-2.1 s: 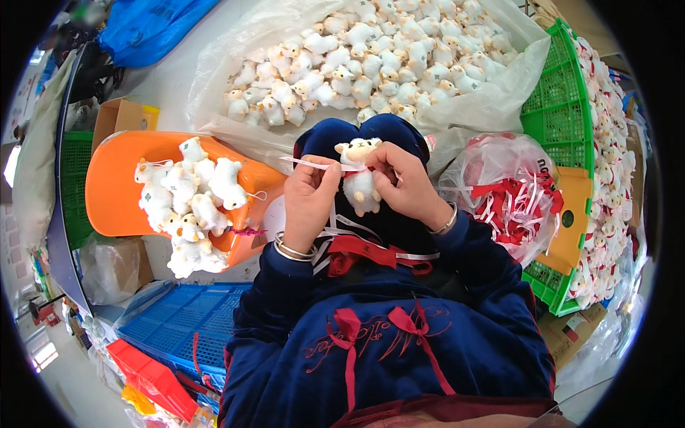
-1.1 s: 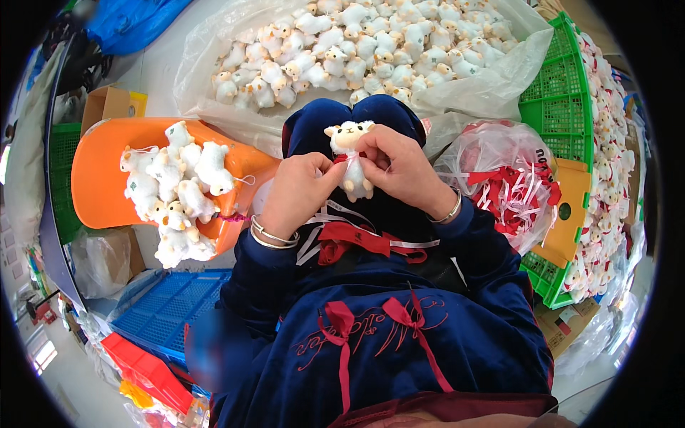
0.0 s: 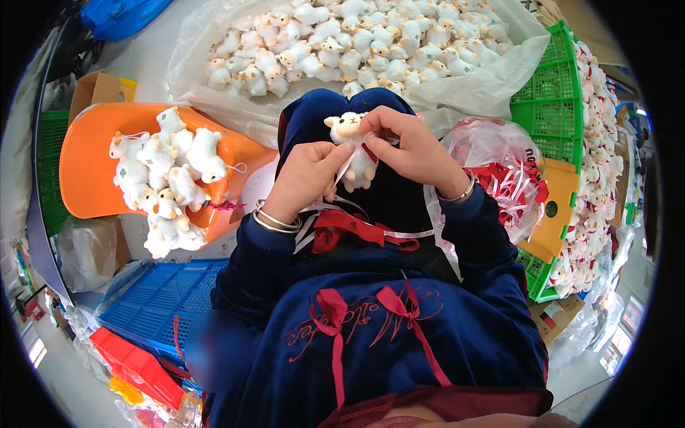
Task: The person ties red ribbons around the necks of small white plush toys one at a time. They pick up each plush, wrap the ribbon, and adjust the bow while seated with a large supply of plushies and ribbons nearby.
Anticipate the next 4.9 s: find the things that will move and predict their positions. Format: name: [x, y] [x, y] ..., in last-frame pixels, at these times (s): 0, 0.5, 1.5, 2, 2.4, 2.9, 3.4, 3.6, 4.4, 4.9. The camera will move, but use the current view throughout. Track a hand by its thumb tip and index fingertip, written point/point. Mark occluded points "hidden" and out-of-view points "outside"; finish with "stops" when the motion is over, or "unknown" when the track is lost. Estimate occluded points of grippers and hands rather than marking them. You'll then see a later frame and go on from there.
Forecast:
small white plush lamb: [353, 150] [356, 147] [357, 135] [359, 133] [361, 134] stops
red ribbon with pale ties: [358, 147] [360, 144] [361, 129] [366, 123] [365, 123] [370, 127] stops
left hand: [354, 155]/[345, 169] [348, 150]/[345, 159] [359, 134]/[357, 137] [360, 130]/[360, 132] [359, 132]/[361, 129] [365, 130]/[367, 123] [364, 131]/[364, 124] [365, 131]/[365, 127] [364, 123]/[368, 117] [361, 130]/[362, 127]
right hand: [369, 141]/[365, 135] [373, 134]/[371, 128] [364, 129]/[369, 125] [368, 129]/[371, 120] [369, 124]/[373, 125] [369, 114]/[374, 123] [382, 122]/[385, 129] [375, 119]/[377, 121] [368, 115]/[372, 122] [385, 118]/[389, 124]

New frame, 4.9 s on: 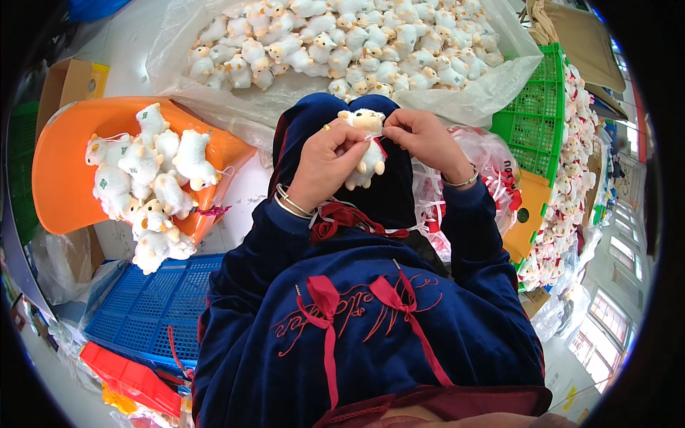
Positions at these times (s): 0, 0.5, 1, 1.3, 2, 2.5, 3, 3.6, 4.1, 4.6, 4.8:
red ribbon with pale ties: [375, 139] [364, 136] [377, 132] [378, 131] [375, 142] [370, 152] [366, 150] [371, 143] [365, 146] [371, 141] [373, 142]
left hand: [365, 145]/[365, 142] [362, 139]/[362, 139] [377, 137]/[375, 136] [380, 136]/[377, 135] [384, 146]/[378, 145] [385, 139]/[377, 137] [379, 136]/[375, 138] [377, 136]/[373, 138] [374, 137]/[370, 139] [364, 142]/[364, 142] [365, 146]/[366, 144]
right hand: [386, 132]/[387, 137] [368, 134]/[370, 147] [385, 135]/[379, 134] [382, 132]/[376, 130] [380, 122]/[384, 125] [383, 131]/[385, 128] [383, 140]/[383, 138] [382, 142]/[382, 132] [380, 140]/[381, 134] [376, 149]/[379, 141] [376, 150]/[381, 144]

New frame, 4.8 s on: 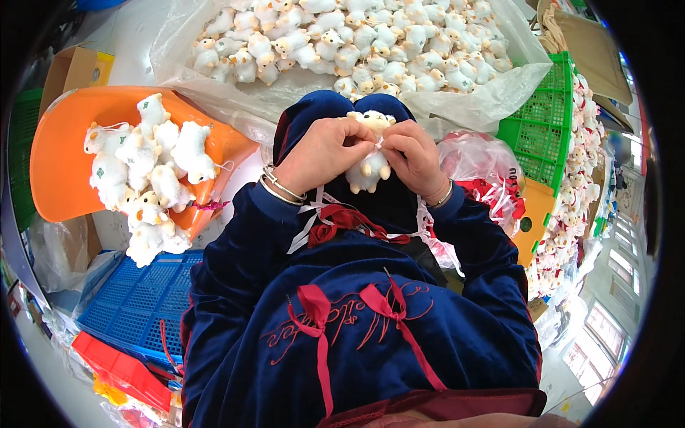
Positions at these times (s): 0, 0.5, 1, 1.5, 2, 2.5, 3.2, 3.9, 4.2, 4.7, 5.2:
small white plush lamb: [368, 151] [373, 154] [375, 155] [374, 156] [371, 156] [370, 157] [364, 156] [355, 159] [355, 159] [356, 161] [362, 160]
red ribbon with pale ties: [378, 142] [383, 148] [383, 148] [379, 150] [375, 150] [376, 151] [369, 159] [360, 163] stops
left hand: [370, 146]/[371, 143] [375, 152]/[378, 146] [376, 154]/[371, 151] [369, 156]/[368, 151] [365, 158]/[359, 153] [354, 137]/[354, 150] [361, 155]/[346, 157] [347, 164]/[337, 170] [344, 171]/[336, 171] [343, 161]/[344, 163] [352, 169]/[349, 167]
right hand: [381, 150]/[386, 144] [384, 154]/[390, 148] [389, 155]/[391, 148] [388, 155]/[390, 147] [386, 157]/[385, 148] [399, 150]/[399, 139] [374, 196]/[375, 189] [361, 176]/[369, 165] [363, 176]/[374, 167] [363, 180]/[371, 170] [371, 169]/[376, 167]

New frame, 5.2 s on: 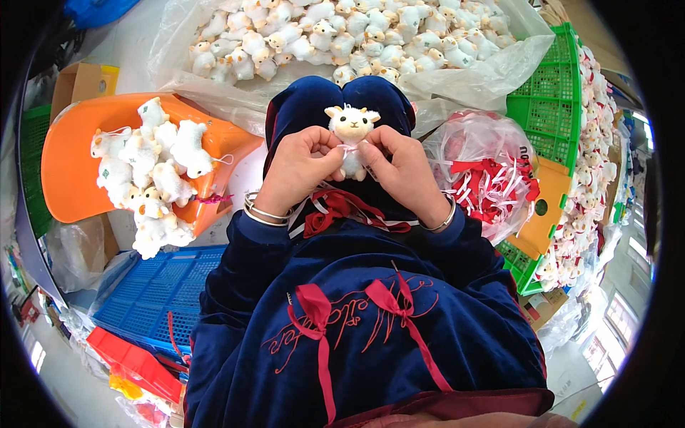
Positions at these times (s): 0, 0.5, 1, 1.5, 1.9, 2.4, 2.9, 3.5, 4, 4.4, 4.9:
red ribbon with pale ties: [349, 148] [354, 145] [356, 149] [355, 147] [357, 147] [360, 145] [358, 146] [356, 150] [360, 152] stops
right hand: [360, 150]/[367, 149] [366, 144]/[370, 147] [367, 148]/[370, 150] [368, 145]/[372, 148] [368, 147]/[373, 150] [371, 144]/[374, 147] [370, 146]/[374, 148] [363, 159]/[371, 157] [358, 175]/[366, 175] [365, 177]/[372, 180] [367, 176]/[377, 181]

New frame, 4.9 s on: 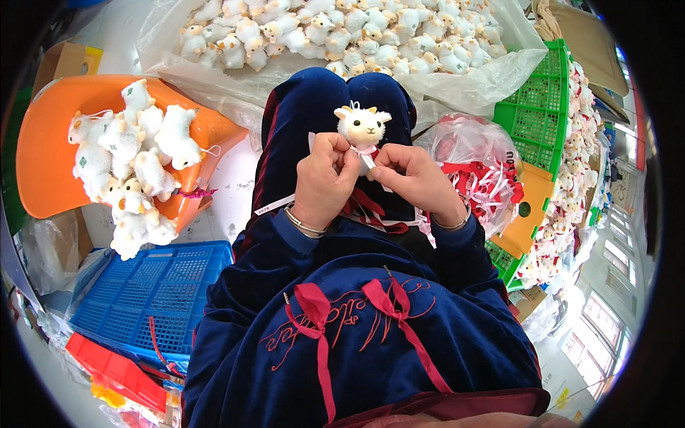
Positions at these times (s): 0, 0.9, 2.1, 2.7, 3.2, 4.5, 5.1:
small white plush lamb: [362, 140] [363, 137] [362, 136] [361, 135] [364, 140] [375, 147] [374, 147]
red ribbon with pale ties: [365, 153] [361, 150] [360, 151] [357, 146] [367, 147] [382, 163] [376, 158]
left hand: [352, 151]/[344, 147] [357, 152]/[348, 147] [355, 153]/[352, 145] [354, 147]/[346, 143] [355, 147]/[353, 147] [379, 161]/[362, 159] [372, 158]/[362, 160]
right hand: [369, 173]/[378, 179] [366, 158]/[374, 156] [368, 151]/[366, 145] [364, 155]/[366, 149] [394, 138]/[392, 138] [384, 170]/[389, 159] [384, 158]/[389, 157]

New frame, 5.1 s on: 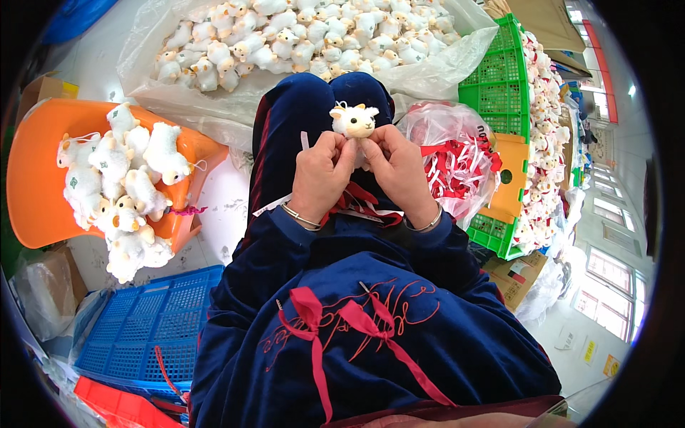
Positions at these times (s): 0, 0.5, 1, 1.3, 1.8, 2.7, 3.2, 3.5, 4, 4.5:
small white plush lamb: [354, 135] [350, 137] [350, 136] [348, 135] [343, 131] [345, 133] [407, 129] [411, 121] [383, 104] [557, 125]
red ribbon with pale ties: [358, 144] [354, 148] [351, 147] [349, 141] [344, 127] [345, 133] [412, 136] [416, 125] [385, 100] hidden
left hand: [355, 145]/[345, 149] [342, 145]/[341, 154] [350, 147]/[337, 152] [342, 148]/[336, 149] [331, 149]/[327, 153] [228, 119]/[232, 121] [365, 139]/[372, 111] [402, 154]/[398, 112] [372, 136]/[372, 111] [350, 140]/[362, 120]
right hand: [365, 142]/[370, 142] [367, 136]/[366, 145] [365, 137]/[362, 146] [369, 131]/[363, 145] [390, 124]/[378, 130] [350, 158]/[353, 117] [402, 158]/[391, 123] [411, 135]/[405, 112] [385, 135]/[394, 107] [538, 146]/[531, 125]

